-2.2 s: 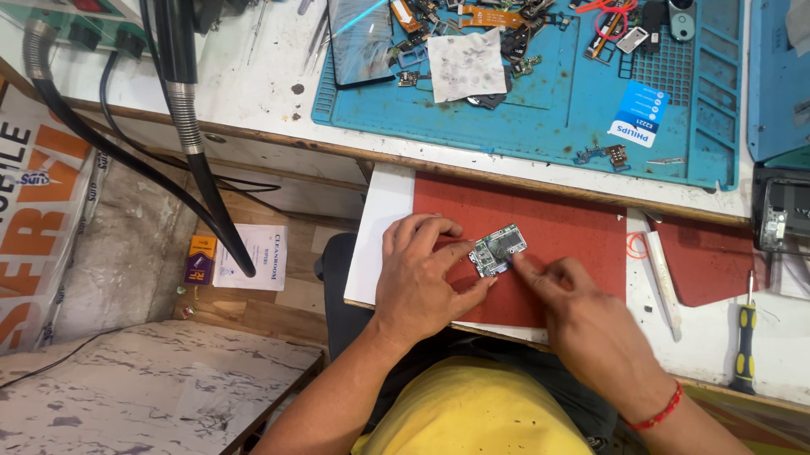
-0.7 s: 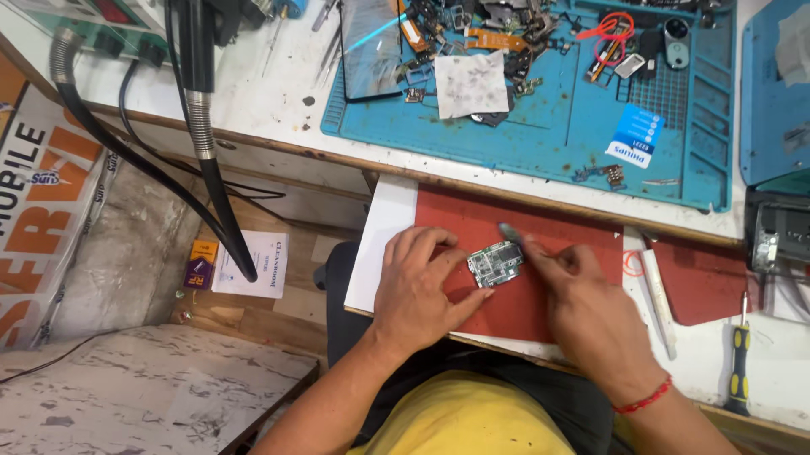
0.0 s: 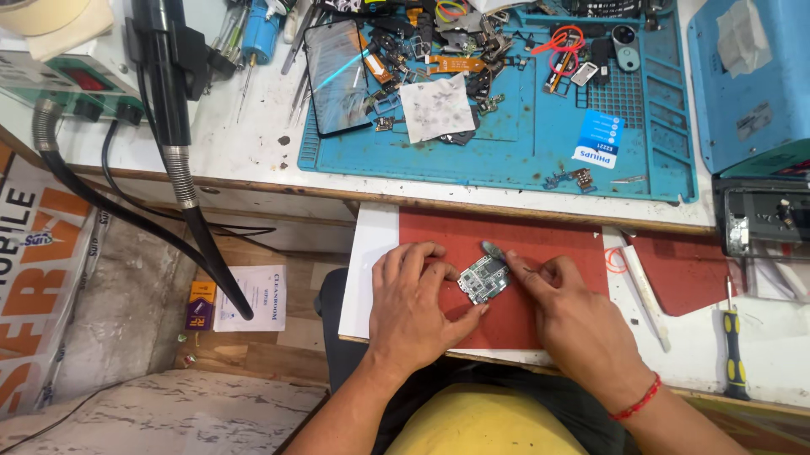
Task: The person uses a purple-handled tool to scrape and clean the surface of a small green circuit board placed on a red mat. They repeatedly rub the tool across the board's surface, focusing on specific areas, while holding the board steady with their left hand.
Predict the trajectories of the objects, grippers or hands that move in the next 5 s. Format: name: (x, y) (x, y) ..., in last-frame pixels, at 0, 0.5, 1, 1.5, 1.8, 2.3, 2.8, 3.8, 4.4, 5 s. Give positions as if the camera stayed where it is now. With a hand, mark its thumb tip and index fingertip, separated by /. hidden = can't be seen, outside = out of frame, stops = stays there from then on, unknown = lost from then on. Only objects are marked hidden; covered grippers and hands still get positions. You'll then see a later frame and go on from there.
purple-handled toothbrush: (508, 259) (516, 271) (510, 267) (507, 262) (510, 286) (500, 283) (482, 306) (491, 289) (475, 276) (492, 289)
left hand: (478, 311)/(452, 281) (476, 306)/(451, 272) (475, 307)/(454, 273) (476, 309)/(451, 277) (479, 306)/(453, 273) (473, 308)/(448, 273) (479, 310)/(463, 270) (476, 306)/(454, 272) (475, 308)/(455, 264) (485, 309)/(454, 263)
right hand: (549, 302)/(515, 254) (551, 317)/(519, 258) (551, 318)/(514, 258) (541, 305)/(508, 253) (560, 336)/(514, 276) (542, 332)/(499, 272) (535, 344)/(496, 290) (536, 330)/(490, 275) (529, 322)/(481, 270) (542, 330)/(496, 275)

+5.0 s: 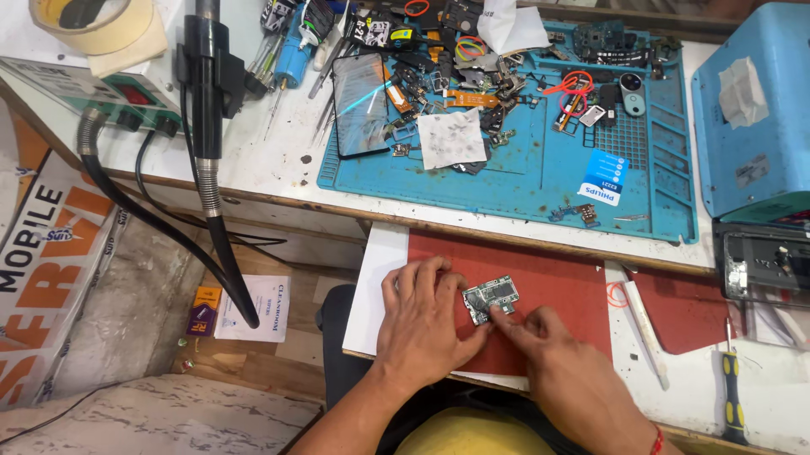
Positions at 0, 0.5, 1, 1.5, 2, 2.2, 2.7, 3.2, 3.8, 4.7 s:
purple-handled toothbrush: (494, 312) (501, 302) (511, 292) (509, 311) (504, 323) (480, 294) (514, 287) (512, 289) (481, 303) (505, 298)
right hand: (541, 356)/(497, 299) (542, 348)/(505, 295) (539, 340)/(509, 296) (547, 354)/(514, 296) (547, 371)/(506, 313) (529, 353)/(491, 300) (547, 339)/(512, 292) (539, 347)/(505, 298) (526, 348)/(483, 297) (538, 354)/(501, 301)

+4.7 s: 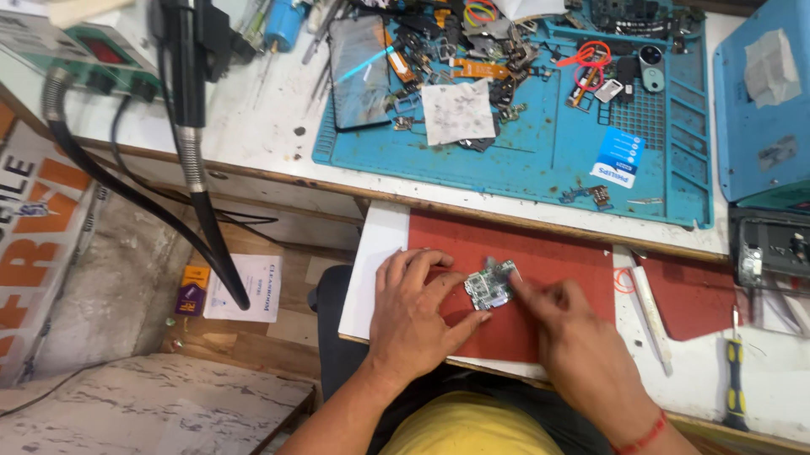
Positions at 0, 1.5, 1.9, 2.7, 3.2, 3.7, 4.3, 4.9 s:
purple-handled toothbrush: (511, 279) (512, 284) (517, 292) (512, 277) (501, 299) (498, 302) (513, 275) (489, 293)
right hand: (544, 337)/(507, 283) (550, 336)/(517, 282) (558, 346)/(520, 280) (542, 336)/(511, 274) (546, 347)/(510, 276) (540, 352)/(502, 286) (549, 330)/(510, 276) (534, 329)/(496, 278)

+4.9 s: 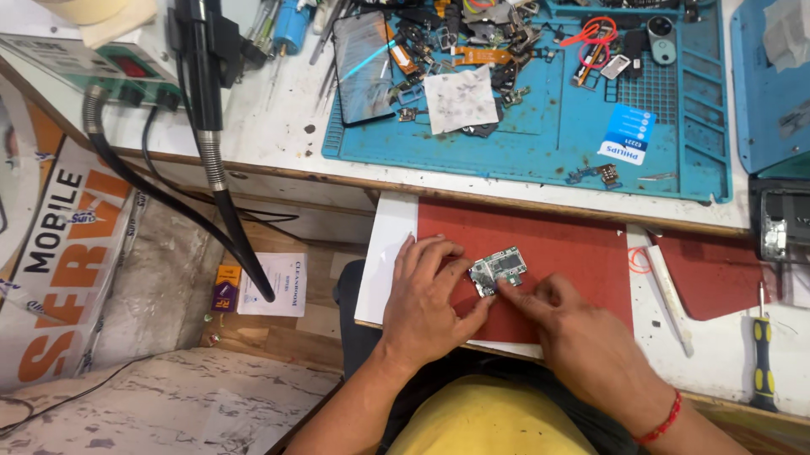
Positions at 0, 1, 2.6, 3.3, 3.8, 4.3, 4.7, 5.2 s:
purple-handled toothbrush: (501, 284) (503, 286) hidden (534, 273) (527, 255) (525, 276) (514, 277) (525, 260)

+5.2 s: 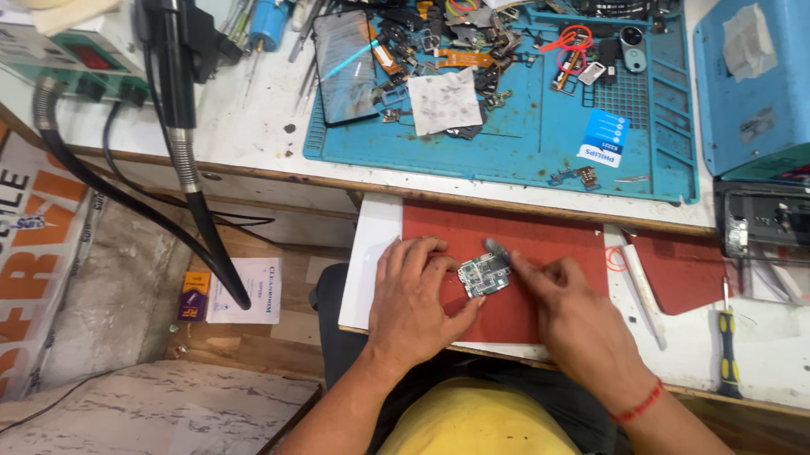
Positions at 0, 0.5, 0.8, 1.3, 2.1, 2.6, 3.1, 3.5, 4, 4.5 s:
purple-handled toothbrush: (511, 259) (508, 258) (508, 298) (492, 291) (499, 292) (480, 288) (498, 294) (506, 288) (500, 299) (457, 325)
left hand: (477, 302)/(453, 268) (477, 304)/(453, 268) (479, 305)/(454, 269) (481, 307)/(455, 269) (481, 304)/(458, 261) (477, 308)/(460, 261) (484, 305)/(464, 269) (495, 314)/(482, 288) (478, 311)/(497, 325) (443, 357)/(450, 329)
right hand: (544, 311)/(507, 262) (542, 311)/(504, 262) (550, 340)/(512, 281) (540, 331)/(504, 276) (542, 336)/(504, 279) (533, 336)/(490, 282) (545, 326)/(508, 274) (521, 324)/(514, 283) (519, 305)/(511, 253) (517, 297)/(494, 262)

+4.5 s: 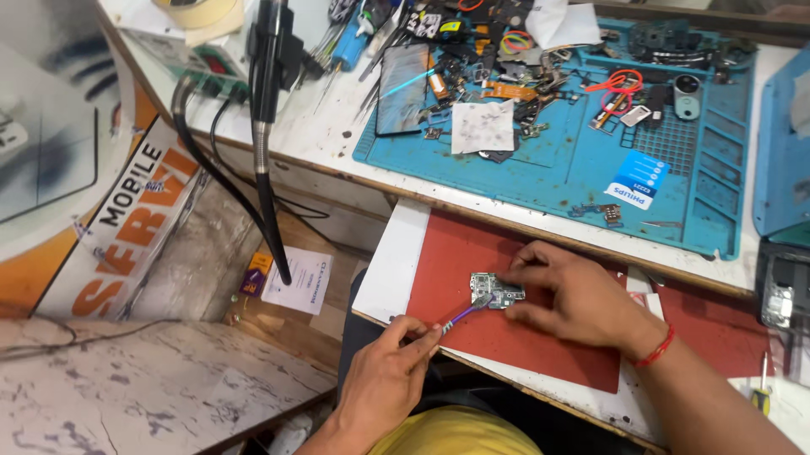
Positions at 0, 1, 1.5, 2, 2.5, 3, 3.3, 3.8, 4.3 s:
purple-handled toothbrush: (451, 324) (460, 315) (443, 307) (449, 322) (449, 307) (452, 306) (462, 318) (469, 321) (453, 309)
left hand: (432, 350)/(443, 326) (448, 344)/(452, 317) (436, 334)/(438, 311) (440, 351)/(443, 323) (442, 344)/(448, 319) (444, 337)/(448, 317) (445, 338)/(453, 316) (450, 345)/(459, 320) (439, 338)/(450, 316)
right hand: (516, 312)/(500, 275) (509, 306)/(487, 259) (522, 332)/(512, 279) (524, 333)/(513, 272) (513, 314)/(503, 272) (505, 309)/(502, 271) stops

